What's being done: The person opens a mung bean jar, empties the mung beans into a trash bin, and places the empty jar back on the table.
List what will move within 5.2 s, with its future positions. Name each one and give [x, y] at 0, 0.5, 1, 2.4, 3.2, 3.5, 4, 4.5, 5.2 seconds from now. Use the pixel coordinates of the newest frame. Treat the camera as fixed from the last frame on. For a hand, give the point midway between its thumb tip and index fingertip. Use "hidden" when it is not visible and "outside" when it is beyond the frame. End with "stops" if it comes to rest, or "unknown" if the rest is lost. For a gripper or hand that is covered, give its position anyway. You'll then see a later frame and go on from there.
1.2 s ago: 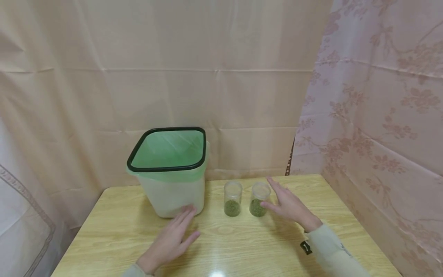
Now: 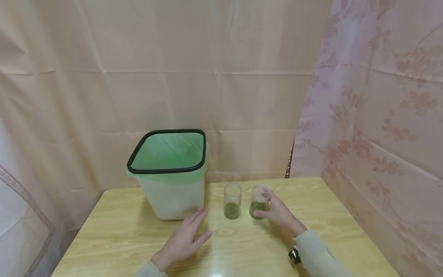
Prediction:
clear jar of mung beans: [259, 205] [259, 204] [258, 204] [256, 208] [245, 214] [242, 218] [240, 222] [238, 225] [237, 224]
clear round jar lid: [260, 192] [260, 191] [259, 192] [252, 198] [235, 209] [231, 215] [227, 220] [223, 224] [222, 224]
left hand: [210, 221] [213, 221] [212, 220] [217, 217] [222, 215] [224, 216] [228, 219] [230, 223] [228, 225]
right hand: [260, 199] [257, 200] [257, 201] [253, 206] [242, 215] [240, 219] [237, 222] stops

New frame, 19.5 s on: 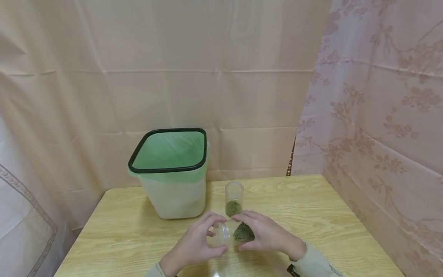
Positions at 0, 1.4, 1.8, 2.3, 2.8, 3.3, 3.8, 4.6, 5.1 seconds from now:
clear round jar lid: [221, 234] [220, 234] [220, 233] [219, 233] [219, 234] [218, 230] [215, 233] [213, 245] [213, 247]
left hand: [228, 234] [227, 235] [227, 234] [226, 232] [226, 232] [222, 229] [219, 233] [217, 244] [214, 245]

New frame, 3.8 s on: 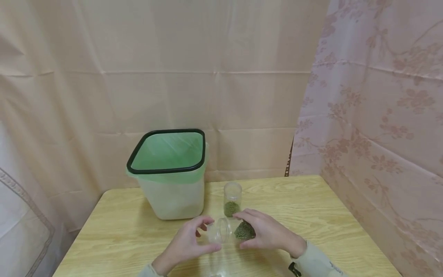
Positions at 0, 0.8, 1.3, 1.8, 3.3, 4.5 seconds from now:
clear round jar lid: [214, 233] [211, 246] [211, 248] [210, 250] stops
left hand: [218, 233] [216, 244] [212, 246] [211, 248] [207, 250] [203, 233]

